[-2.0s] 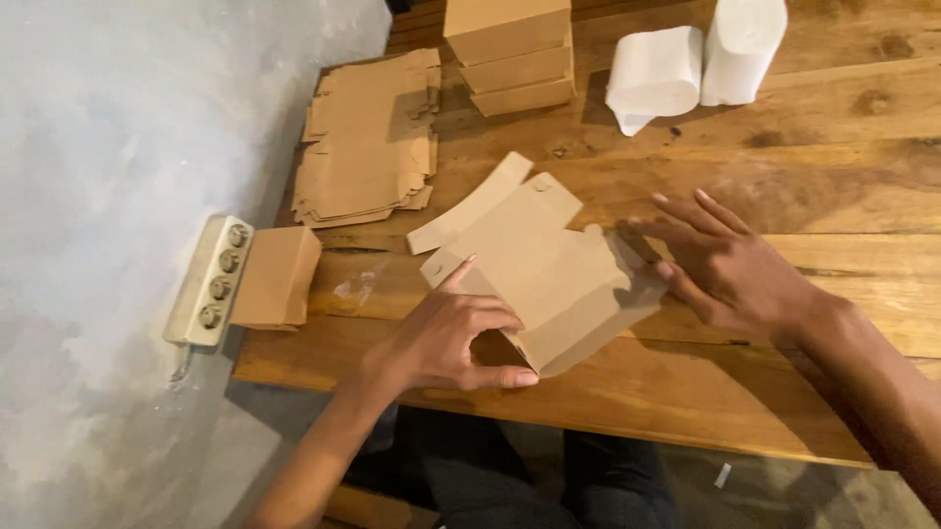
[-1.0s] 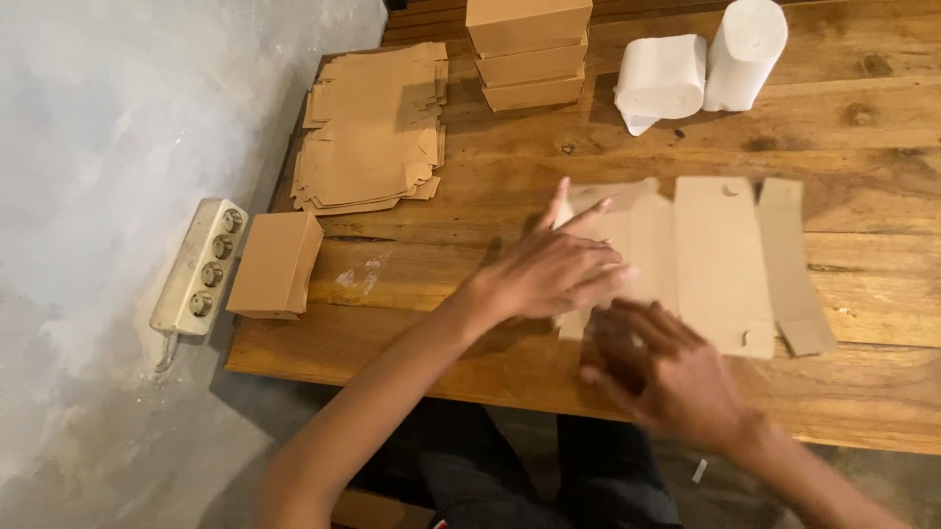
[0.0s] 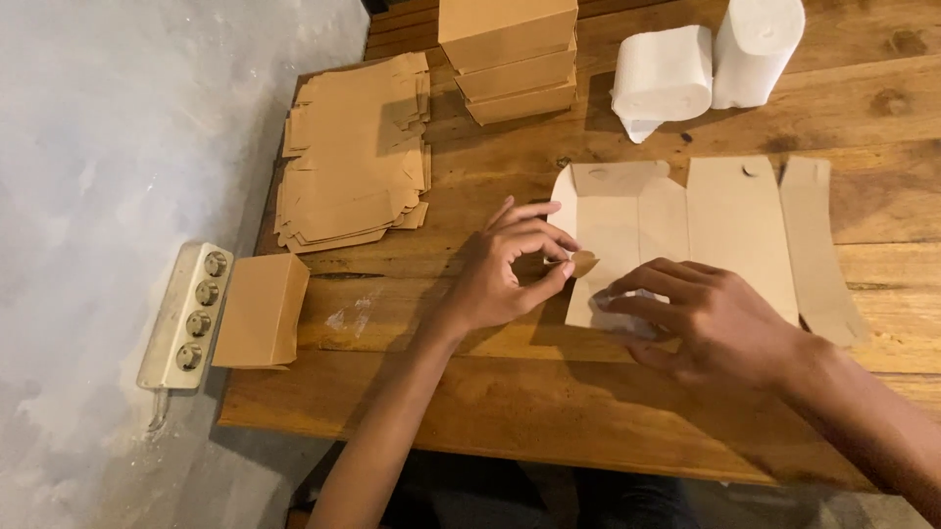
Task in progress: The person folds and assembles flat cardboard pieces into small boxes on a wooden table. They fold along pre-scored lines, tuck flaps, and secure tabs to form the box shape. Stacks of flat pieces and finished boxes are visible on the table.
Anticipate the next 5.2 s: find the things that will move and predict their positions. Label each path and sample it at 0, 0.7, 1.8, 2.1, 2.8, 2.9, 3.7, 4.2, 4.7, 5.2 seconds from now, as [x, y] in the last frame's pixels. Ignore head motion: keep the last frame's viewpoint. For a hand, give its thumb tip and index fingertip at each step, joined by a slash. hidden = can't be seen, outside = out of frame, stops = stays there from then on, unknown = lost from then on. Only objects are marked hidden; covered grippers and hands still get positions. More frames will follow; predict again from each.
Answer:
left hand: [572, 271]/[563, 278] [600, 284]/[577, 282] [609, 292]/[585, 287] [605, 292]/[588, 287] [611, 296]/[582, 293] [610, 303]/[587, 294] [598, 289]/[573, 294] [595, 274]/[566, 287] [608, 297]/[603, 295] [610, 304]/[604, 305]
right hand: [619, 332]/[599, 309] [637, 255]/[627, 277] [632, 264]/[618, 275] [632, 263]/[617, 278] [628, 270]/[619, 277] [628, 271]/[622, 280] [702, 304]/[661, 283] [708, 319]/[664, 284] [658, 323]/[642, 311] [648, 324]/[642, 310]

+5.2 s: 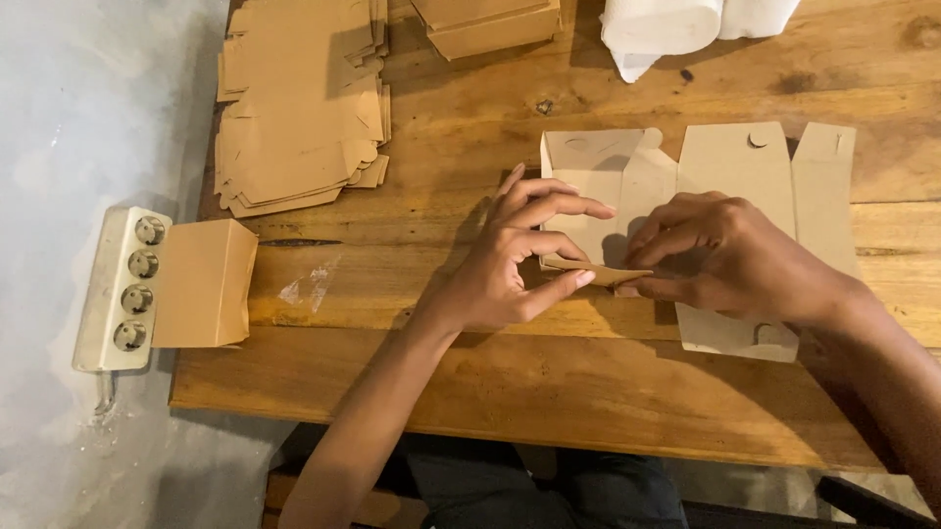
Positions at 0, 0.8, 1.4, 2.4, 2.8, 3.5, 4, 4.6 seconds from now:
brown cardboard box blank being folded: [676, 220] [664, 211] [651, 205] [654, 212] [654, 208] [648, 211] [652, 205] [652, 213]
left hand: [591, 279]/[585, 279] [593, 291]/[588, 289] [587, 281]/[579, 286] [593, 291]/[590, 290] [592, 299]/[588, 293] [585, 293]/[595, 291] [593, 295]/[595, 286] [566, 311]/[555, 302]
right hand: [633, 297]/[627, 282] [607, 300]/[622, 295] [608, 298]/[610, 277] [616, 304]/[595, 276] [607, 305]/[602, 275] [609, 305]/[616, 290] [602, 303]/[616, 295] [608, 306]/[621, 298]

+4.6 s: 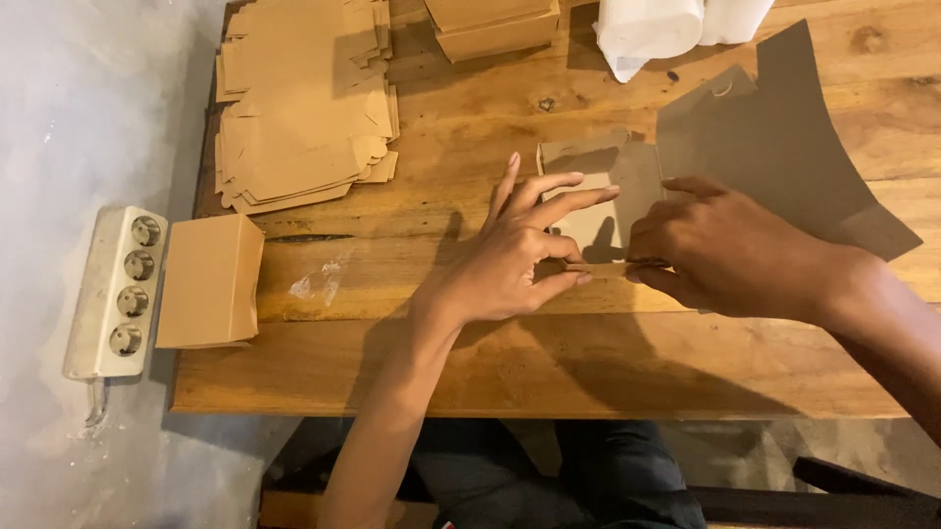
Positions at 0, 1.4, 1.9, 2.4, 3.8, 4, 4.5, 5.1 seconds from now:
brown cardboard box blank being folded: [665, 191] [634, 156] [603, 138] [590, 152] [566, 184] [565, 188] [583, 188] [585, 187]
left hand: [590, 285]/[578, 278] [583, 252]/[563, 250] [590, 254]/[584, 253] [757, 210]/[676, 205] [598, 154]/[599, 152] [611, 166]/[600, 180] [626, 175]/[619, 188] [616, 193]/[612, 185]

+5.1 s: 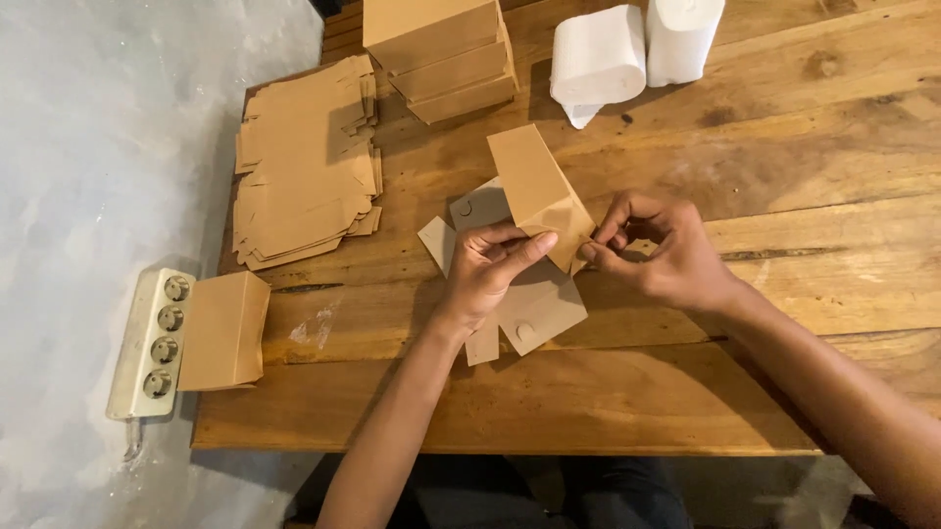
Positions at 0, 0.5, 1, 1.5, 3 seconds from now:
brown cardboard box blank being folded: [525, 235] [520, 232] [516, 232] [499, 267] [538, 224]
left hand: [552, 240]/[550, 232] [563, 244]/[554, 240] [559, 242]/[547, 242] [558, 266]/[553, 256] [578, 238]/[601, 220]
right hand: [584, 253]/[595, 244] [581, 250]/[587, 244] [593, 232]/[596, 208] [586, 232]/[565, 225] [649, 235]/[611, 235]

